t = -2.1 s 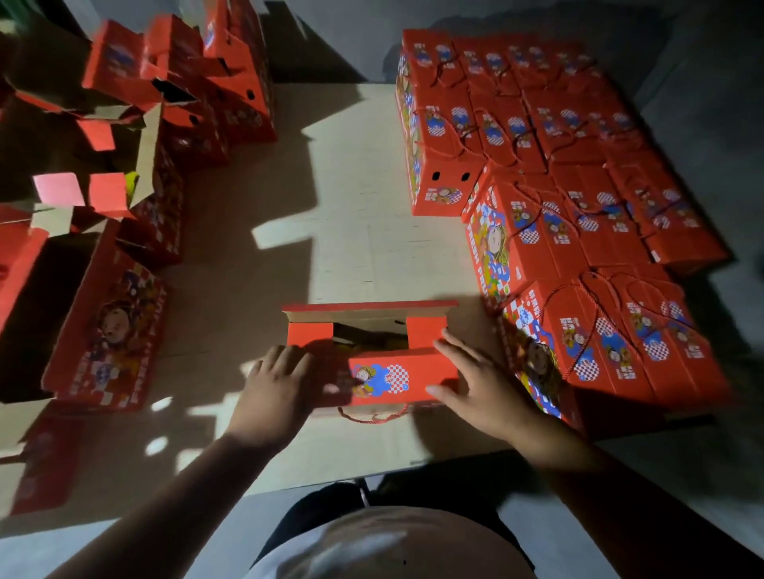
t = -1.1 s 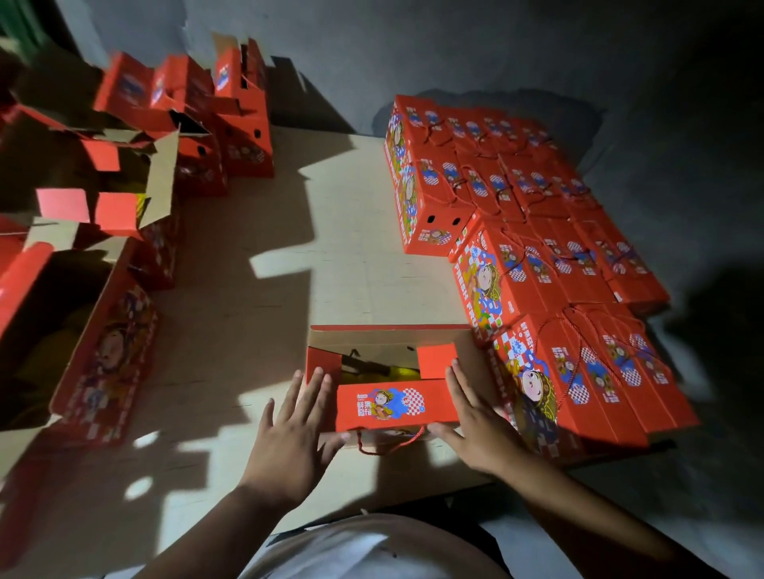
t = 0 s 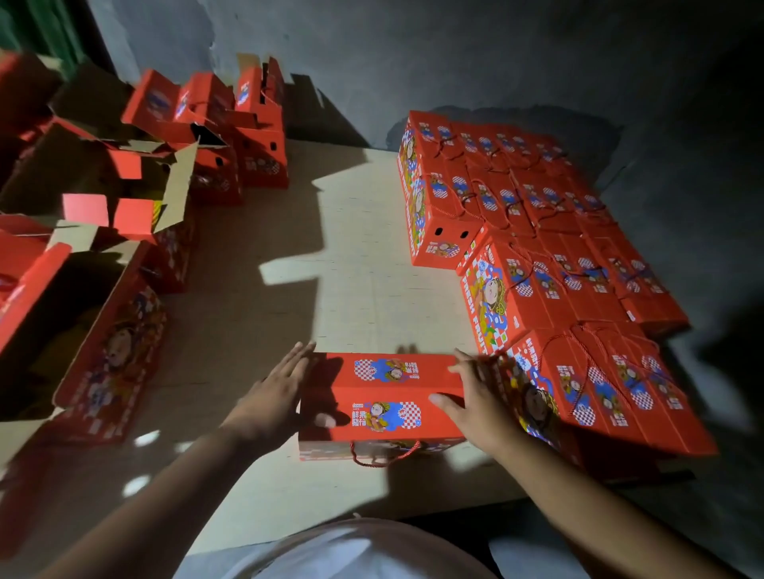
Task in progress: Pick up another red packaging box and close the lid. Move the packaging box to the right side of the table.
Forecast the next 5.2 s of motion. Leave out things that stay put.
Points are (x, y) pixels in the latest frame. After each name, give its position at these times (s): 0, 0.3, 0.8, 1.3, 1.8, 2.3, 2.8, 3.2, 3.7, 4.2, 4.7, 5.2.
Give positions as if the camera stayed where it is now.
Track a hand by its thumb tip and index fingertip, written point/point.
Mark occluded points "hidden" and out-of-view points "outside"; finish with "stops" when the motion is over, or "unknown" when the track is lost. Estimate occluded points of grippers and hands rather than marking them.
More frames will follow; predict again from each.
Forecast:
red fruit gift box: (382, 400) (383, 400) (380, 400) (379, 398) (382, 398) (383, 400) (384, 402) (381, 398) (406, 376) (417, 361) (413, 355) (432, 328)
left hand: (336, 412)/(315, 349) (351, 383)/(339, 336) (343, 372)/(333, 337) (334, 371)/(300, 353) (335, 371)/(308, 352) (335, 371)/(322, 360) (337, 370)/(322, 363) (294, 379)/(284, 366) (394, 410)/(389, 395) (418, 448)/(374, 359) (439, 434)/(379, 355) (442, 392)/(403, 323)
right hand: (433, 396)/(449, 365) (419, 383)/(418, 346) (410, 395)/(416, 348) (404, 398)/(418, 348) (381, 436)/(387, 380) (378, 350)/(372, 332) (384, 380)/(358, 357) (409, 333)/(384, 320) (424, 311)/(407, 296) (442, 348)/(422, 343) (415, 450)/(419, 357) (437, 396)/(435, 331)

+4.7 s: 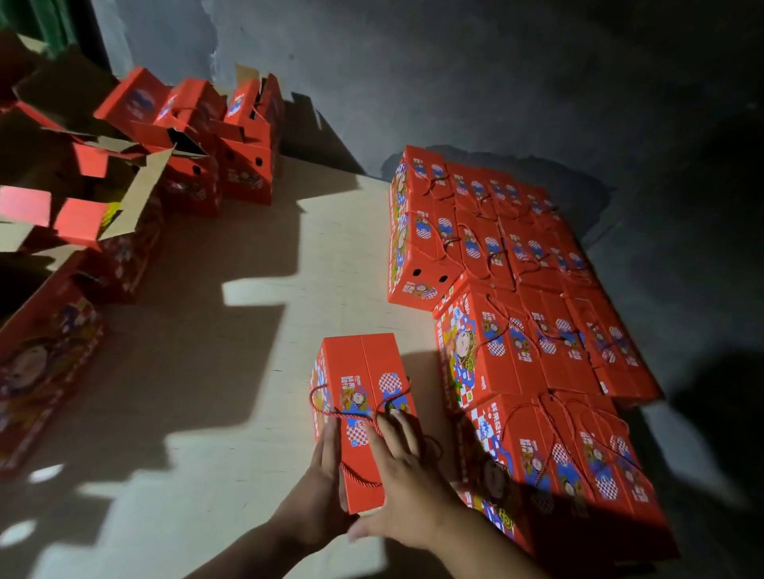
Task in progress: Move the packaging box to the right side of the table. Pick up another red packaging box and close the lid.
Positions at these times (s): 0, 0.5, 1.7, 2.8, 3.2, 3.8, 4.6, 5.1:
red fruit gift box: (364, 412) (391, 383) (441, 324) (438, 335) stops
red fruit gift box: (36, 352) (36, 352) (36, 352) (36, 352) (4, 344) (104, 367) (257, 449) (253, 446)
left hand: (378, 513)/(325, 409) (391, 459)/(358, 374) (447, 379)/(425, 316) (188, 339)/(172, 301) outside (95, 376)/(91, 369) (229, 547)/(213, 528) (161, 427)/(182, 358)
right hand: (346, 533)/(369, 417) (384, 462)/(392, 386) (432, 379)/(442, 325) (309, 355)/(308, 331) (337, 443)/(341, 415) (332, 441)/(337, 433) (405, 465)/(373, 470) (321, 464)/(342, 446)

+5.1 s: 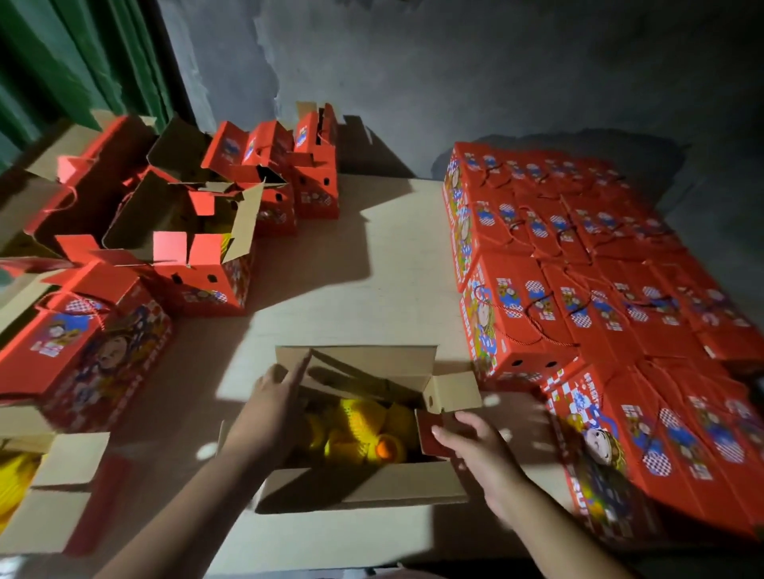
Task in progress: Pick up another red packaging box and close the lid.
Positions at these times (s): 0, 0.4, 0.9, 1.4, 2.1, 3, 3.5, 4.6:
left hand: (298, 403)/(308, 345) (281, 388)/(294, 352) (258, 384)/(252, 367) (225, 381)/(242, 396) (280, 443)/(291, 402) (289, 439)/(278, 386) (307, 481)/(308, 413) (301, 419)/(270, 364)
right hand: (433, 429)/(447, 415) (424, 428)/(430, 390) (425, 433)/(422, 393) (425, 435)/(422, 395) (429, 432)/(419, 395) (424, 436)/(432, 390) (421, 471)/(420, 409) (408, 413)/(440, 340)

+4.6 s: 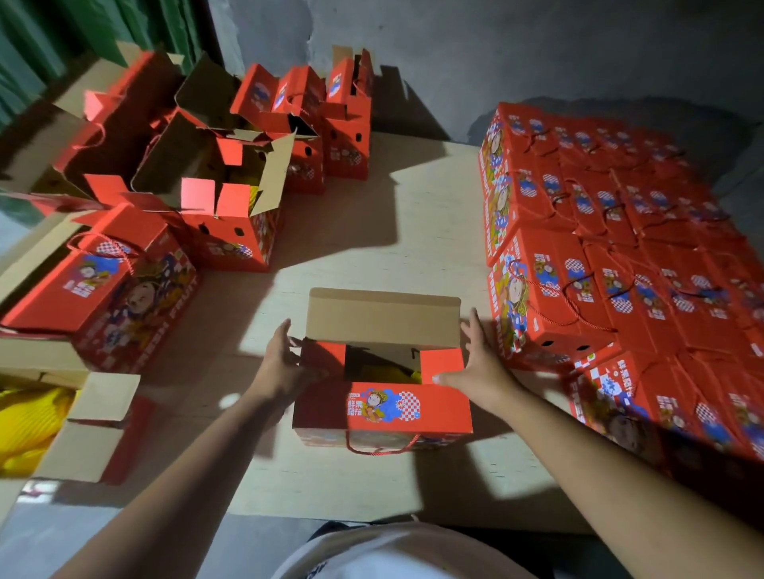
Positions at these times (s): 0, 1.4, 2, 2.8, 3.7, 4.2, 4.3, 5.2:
left hand: (326, 379)/(296, 322) (358, 375)/(363, 335) (321, 364)/(327, 353) (322, 363)/(328, 355) (322, 364)/(329, 360) (323, 364)/(330, 360) (322, 364)/(329, 359) (336, 364)/(334, 377)
right hand: (433, 383)/(472, 313) (409, 412)/(416, 351) (406, 441)/(422, 360) (377, 365)/(379, 326) (406, 435)/(379, 409) (379, 412)/(375, 376) (398, 411)/(379, 373) (406, 348)/(388, 316)

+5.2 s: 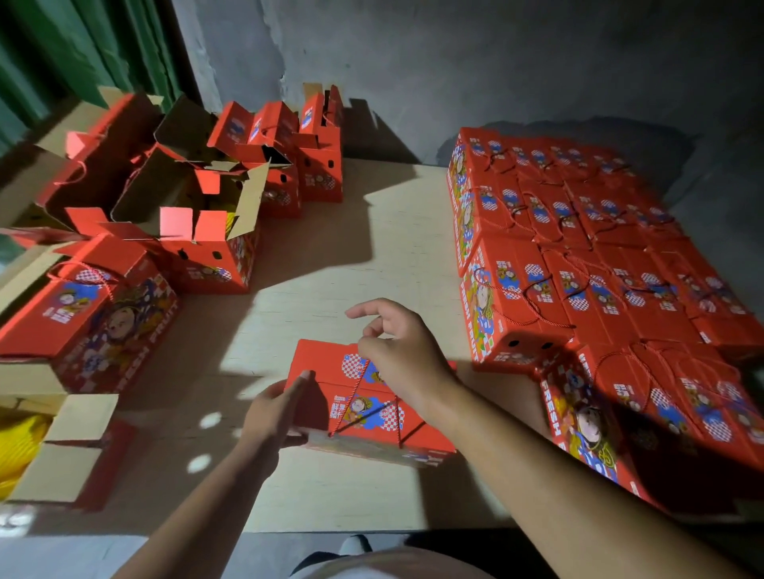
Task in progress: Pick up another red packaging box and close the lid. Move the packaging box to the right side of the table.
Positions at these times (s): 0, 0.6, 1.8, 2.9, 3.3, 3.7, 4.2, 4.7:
red fruit gift box: (372, 400) (448, 440) (526, 452) (561, 412) stops
red fruit gift box: (203, 223) (203, 223) (203, 223) (203, 223) (215, 231) (226, 238) (253, 274) (307, 382)
left hand: (309, 372)/(308, 386) (431, 386)/(426, 387) (531, 355)/(537, 364) (261, 325)/(254, 322) unknown
right hand: (366, 346)/(347, 318) (463, 352)/(461, 340) (583, 357)/(577, 335) unknown

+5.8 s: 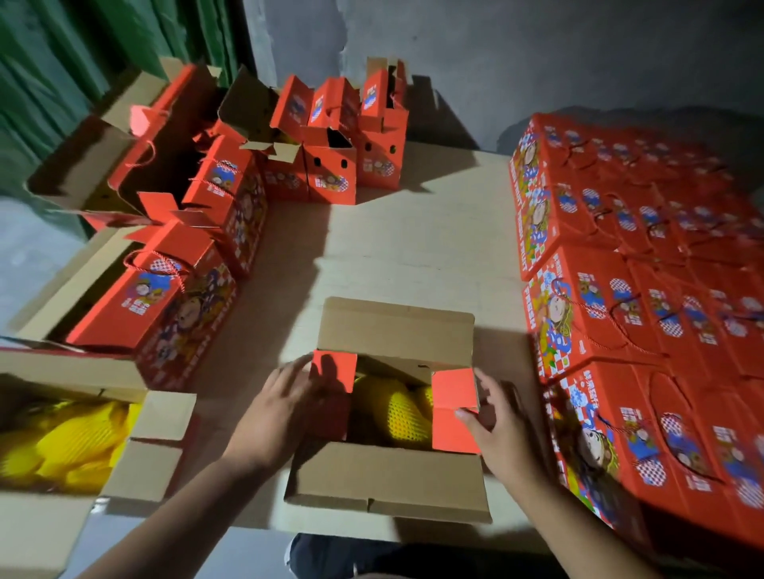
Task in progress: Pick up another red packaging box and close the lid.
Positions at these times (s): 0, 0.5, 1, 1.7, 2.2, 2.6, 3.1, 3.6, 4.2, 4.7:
red fruit gift box: (394, 408) (390, 410) (379, 397) (386, 396) (384, 392) (379, 396) (384, 403) (386, 406) (383, 405) (378, 405)
left hand: (317, 398)/(324, 369) (309, 452)/(327, 392) (346, 427)/(340, 378) (343, 445)/(335, 385) (331, 392)/(320, 382) (330, 389)/(324, 348) (356, 401)/(333, 374) (369, 390)/(365, 348) (363, 393)/(367, 349) (324, 374)/(319, 355)
right hand: (457, 415)/(472, 377) (487, 466)/(459, 414) (458, 427)/(464, 404) (449, 456)/(455, 399) (456, 414)/(490, 367) (453, 406)/(466, 355) (445, 408)/(457, 389) (441, 402)/(439, 367) (436, 409)/(444, 361) (428, 432)/(448, 365)

